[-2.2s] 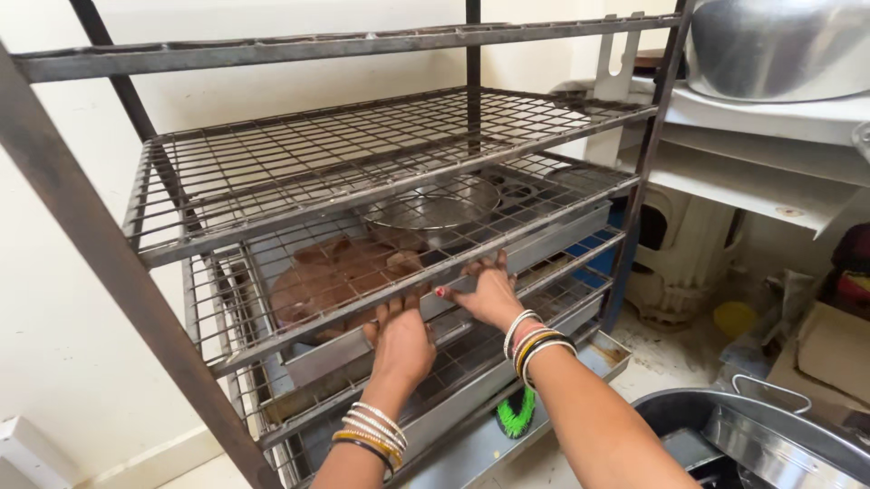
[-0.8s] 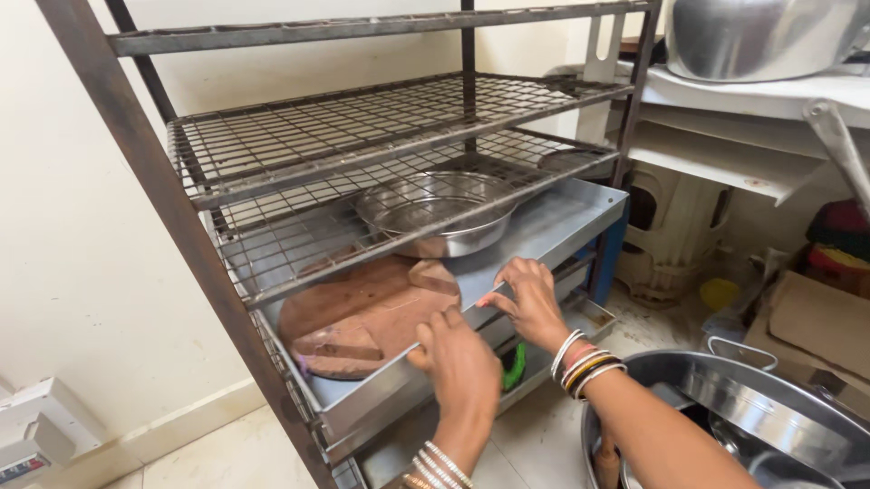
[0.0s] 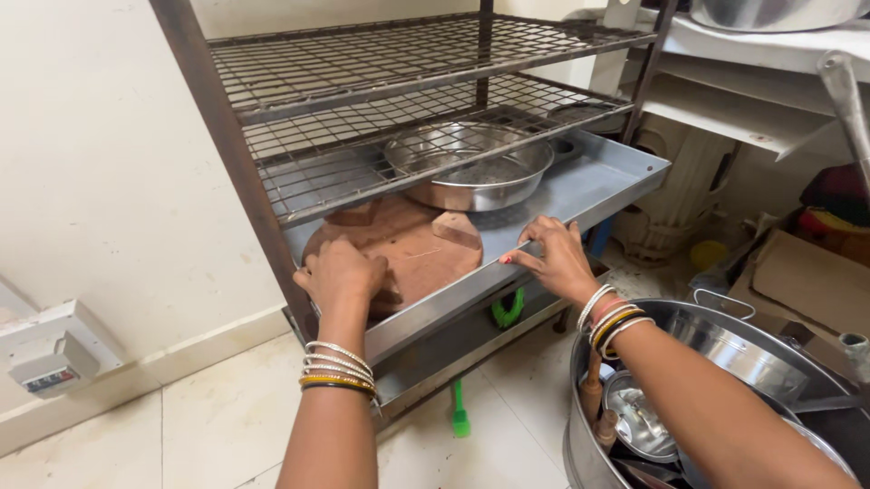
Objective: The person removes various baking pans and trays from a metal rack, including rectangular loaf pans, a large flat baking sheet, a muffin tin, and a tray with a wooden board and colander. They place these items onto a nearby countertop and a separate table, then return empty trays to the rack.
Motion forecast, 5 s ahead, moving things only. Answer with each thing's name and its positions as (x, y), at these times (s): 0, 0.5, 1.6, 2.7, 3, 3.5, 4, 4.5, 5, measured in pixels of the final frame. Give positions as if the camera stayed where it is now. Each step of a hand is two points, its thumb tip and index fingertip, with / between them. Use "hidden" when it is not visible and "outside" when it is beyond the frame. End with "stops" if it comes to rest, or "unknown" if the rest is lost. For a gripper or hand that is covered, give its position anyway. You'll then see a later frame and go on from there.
grey metal tray with wooden board, colander and muffin tin: (455, 224) (458, 222) (494, 271) (551, 153) (596, 132) (661, 132) (688, 169) outside outside
left hand: (377, 258)/(351, 245) (336, 289)/(299, 294) (312, 286)/(341, 296) (372, 149)/(380, 161) (379, 123)/(392, 141) (393, 133)/(411, 153) (352, 212)/(358, 223) (292, 24)/(330, 54) outside
right hand: (503, 263)/(523, 250) (555, 219)/(573, 226) (690, 224)/(661, 236) (751, 136)/(719, 148) (841, 134)/(803, 148) outside outside outside unknown

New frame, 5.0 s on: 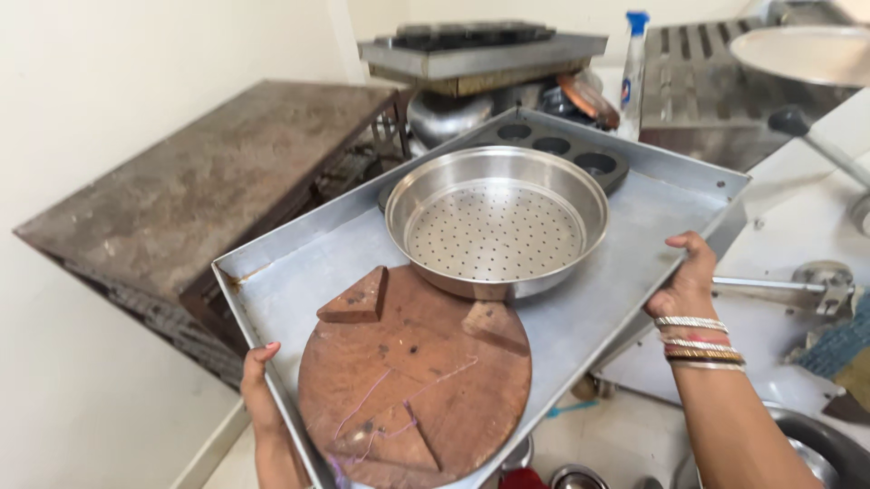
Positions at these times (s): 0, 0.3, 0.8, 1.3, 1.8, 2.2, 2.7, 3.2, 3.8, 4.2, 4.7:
grey metal tray with wooden board, colander and muffin tin: (476, 299) (490, 257) (488, 102) (470, 43) (481, 54) (495, 60) (503, 65) (503, 63) (503, 56) (498, 40) (497, 43)
left hand: (268, 345)/(290, 330) (246, 294)/(265, 288) (231, 90)/(242, 92) (298, 9)/(313, 9) (352, 18)/(364, 24) (373, 24)/(381, 34) (383, 33)/(389, 47) (382, 24)/(397, 38) (386, 36)/(394, 53) (380, 49)/(389, 64) (365, 82)/(368, 95)
right hand: (672, 235)/(652, 229) (727, 192)/(701, 186) (750, 2)/(724, 27) outside (613, 21)/(607, 35) (615, 30)/(611, 40) (618, 43)/(612, 44) (625, 32)/(611, 41) (569, 40)/(569, 57) (537, 38)/(555, 61) (456, 68)/(464, 79)

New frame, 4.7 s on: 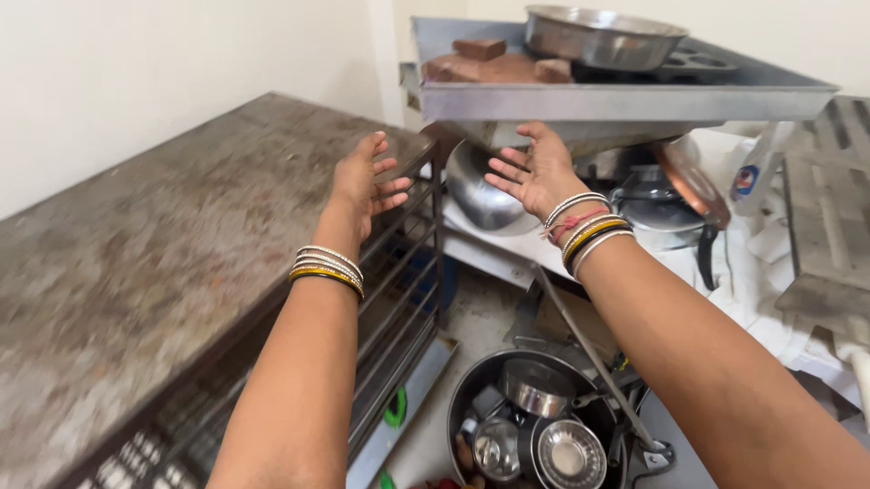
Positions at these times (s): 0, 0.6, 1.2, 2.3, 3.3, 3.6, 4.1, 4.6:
rust-stained baking tray with fluted steel bowl: hidden hidden (301, 348) (301, 348) (301, 348) (305, 346) (304, 346) (319, 368)
left hand: (379, 135)/(385, 146) (346, 259)/(353, 252) (291, 373)/(302, 372) (314, 486)/(323, 487) outside/(294, 474) outside/(282, 479) outside outside
right hand: (521, 129)/(527, 138) (419, 246)/(417, 248) (332, 358)/(335, 360) (372, 445)/(368, 448) (327, 476)/(330, 444) (311, 479)/(298, 441) outside/(308, 451) outside/(336, 480)

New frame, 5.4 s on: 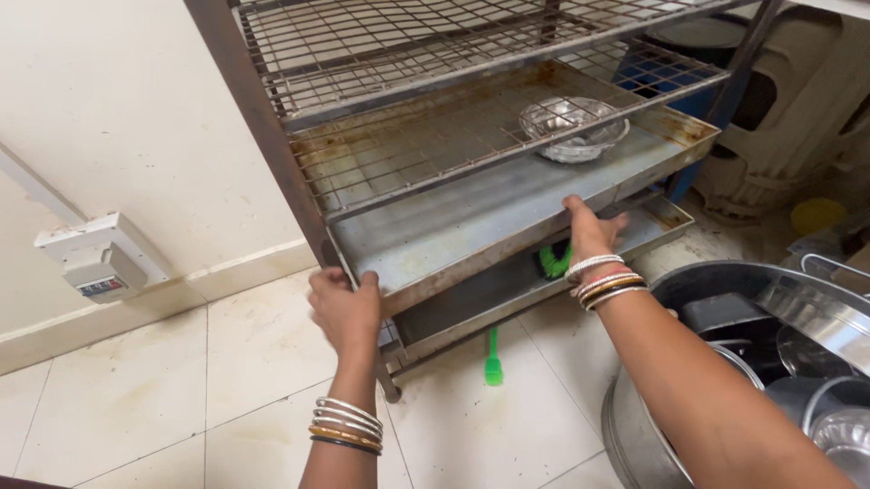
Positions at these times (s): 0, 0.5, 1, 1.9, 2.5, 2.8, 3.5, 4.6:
rust-stained baking tray with fluted steel bowl: (496, 183) (530, 225) (546, 247) (564, 272) (610, 310) (631, 334) (683, 317) (858, 88)
left hand: (368, 273)/(338, 271) (390, 291)/(405, 305) (409, 298)/(418, 302) (415, 292)/(419, 298) (442, 350)/(436, 354) (467, 382)/(455, 387) (475, 408)/(453, 414) unknown
right hand: (569, 204)/(621, 217) (633, 241)/(628, 239) (708, 232)/(683, 235) (705, 257)/(696, 264) (800, 324)/(778, 321) outside/(840, 344) outside unknown

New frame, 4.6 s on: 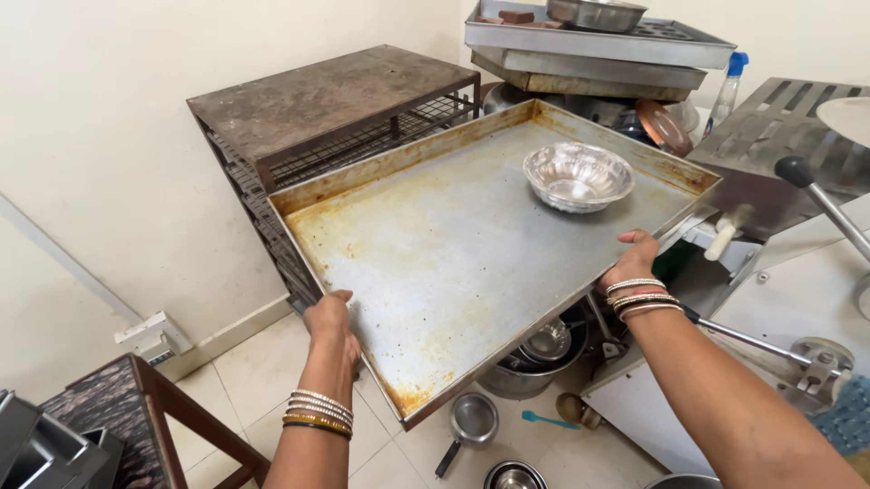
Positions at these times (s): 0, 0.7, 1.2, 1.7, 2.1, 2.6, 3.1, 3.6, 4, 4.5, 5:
rust-stained baking tray with fluted steel bowl: (483, 238) (472, 280) (413, 350) (385, 415) (400, 402) (459, 390) (472, 386) (470, 414) (492, 467) outside outside
left hand: (349, 291)/(346, 296) (341, 386)/(345, 384) outside outside outside outside (339, 473)/(341, 470) (320, 471)/(321, 465) outside/(329, 488) outside outside/(483, 487)
right hand: (624, 231)/(607, 234) (595, 286)/(580, 283) (531, 344)/(514, 335) (499, 392)/(488, 383) (522, 404)/(512, 396) (578, 421)/(568, 414) (594, 422)/(583, 421) (589, 478)/(579, 476) outside outside outside

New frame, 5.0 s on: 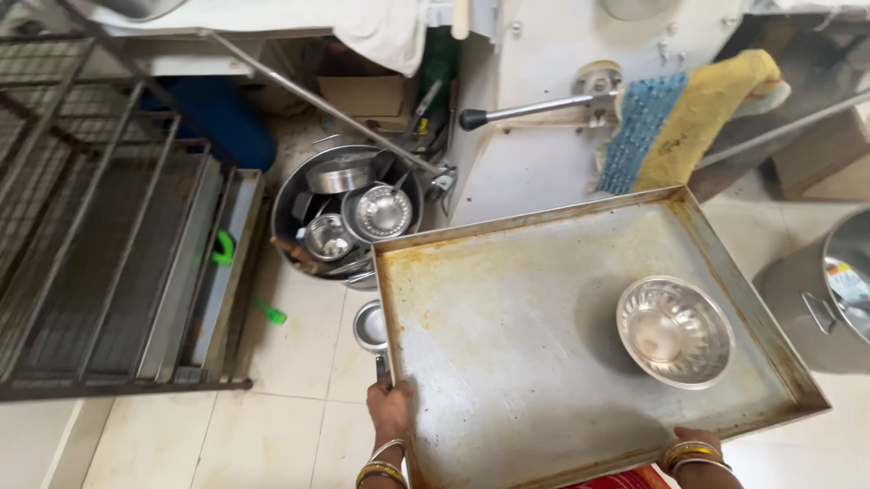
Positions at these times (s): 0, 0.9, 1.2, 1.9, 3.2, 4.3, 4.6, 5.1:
rust-stained baking tray with fluted steel bowl: (578, 340) (598, 301) (597, 299) (599, 292) (598, 282) stops
left hand: (407, 387)/(401, 380) (462, 313)/(462, 314) (462, 314)/(463, 311) (453, 306)/(453, 303) (467, 288)/(459, 281) (364, 375)/(354, 370) (310, 360)/(299, 356) (233, 318)/(225, 315)
right hand: (662, 433)/(669, 423) (653, 402)/(665, 396) (660, 402)/(664, 396) (663, 411)/(673, 411) (609, 293)/(617, 301) (480, 270)/(472, 274) (429, 258)/(428, 264) (347, 229)/(350, 232)

